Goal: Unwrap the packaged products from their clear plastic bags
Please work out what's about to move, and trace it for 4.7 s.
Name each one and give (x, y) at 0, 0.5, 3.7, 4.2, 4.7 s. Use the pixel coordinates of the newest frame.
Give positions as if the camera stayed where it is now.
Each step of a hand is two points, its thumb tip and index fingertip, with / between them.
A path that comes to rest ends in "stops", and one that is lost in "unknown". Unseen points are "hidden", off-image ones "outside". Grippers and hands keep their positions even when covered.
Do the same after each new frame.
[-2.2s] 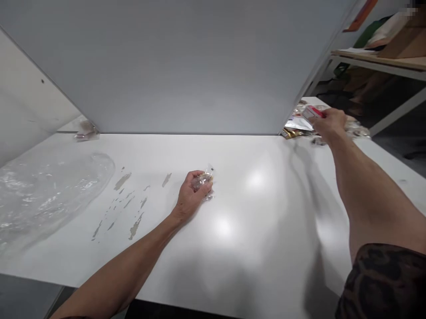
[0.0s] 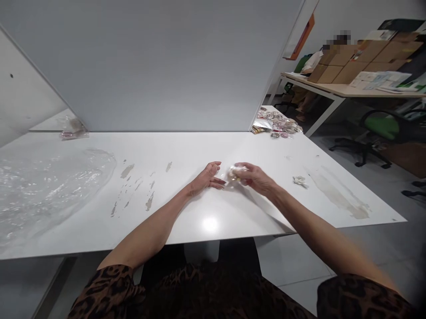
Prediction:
crumpled white tissue: (300, 182) (300, 182) (248, 211) (301, 247) outside
left hand: (217, 164)/(222, 164) (217, 165)/(220, 164) (219, 172)/(217, 162) stops

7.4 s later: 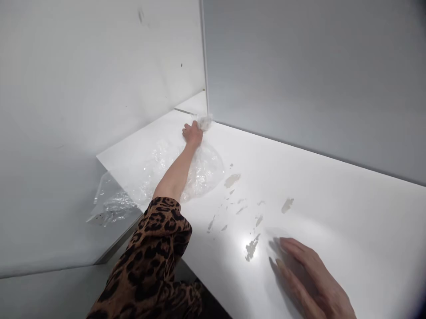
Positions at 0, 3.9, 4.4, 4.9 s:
large clear plastic bag: (204, 123) hidden outside outside
left hand: (200, 130)/(196, 123) (393, 248)/(404, 263) (369, 209)/(390, 236) (369, 191)/outside

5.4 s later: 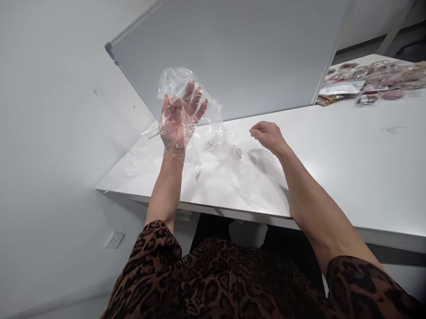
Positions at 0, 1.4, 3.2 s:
red and white small boxes: (213, 145) (213, 145) (220, 138)
right hand: (251, 132)/(252, 134) (222, 149)/(226, 147) (227, 143)/(234, 137)

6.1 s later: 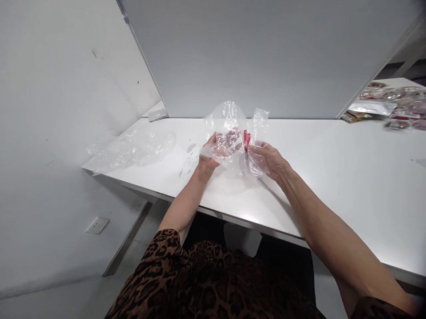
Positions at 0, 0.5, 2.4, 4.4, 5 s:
small clear plastic bag: (230, 137) (217, 139) hidden hidden hidden
red and white small boxes: (247, 142) (245, 154) hidden (236, 149) (234, 148)
shiny wrapped round compacts: (283, 166) (283, 166) (283, 166) (246, 146) (273, 148)
left hand: (221, 127)/(230, 129) (208, 128)/(218, 129) (191, 139)/(176, 126) (237, 144)/(236, 144) (236, 143)/(236, 143)

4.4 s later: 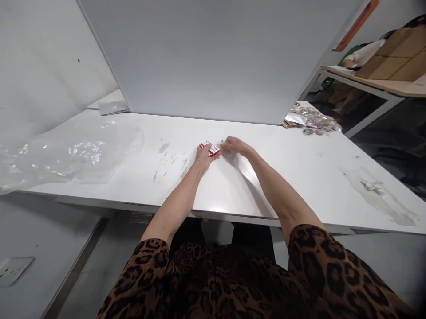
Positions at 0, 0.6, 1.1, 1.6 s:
shiny wrapped round compacts: (223, 146) (243, 148) (317, 142) (298, 113)
left hand: (212, 144)/(211, 144) (211, 144)/(211, 143) (214, 142)/(210, 142) (224, 141)/(215, 139)
right hand: (220, 145)/(227, 144) (242, 149)/(243, 149) (316, 137)/(317, 140) (302, 103)/(299, 108)

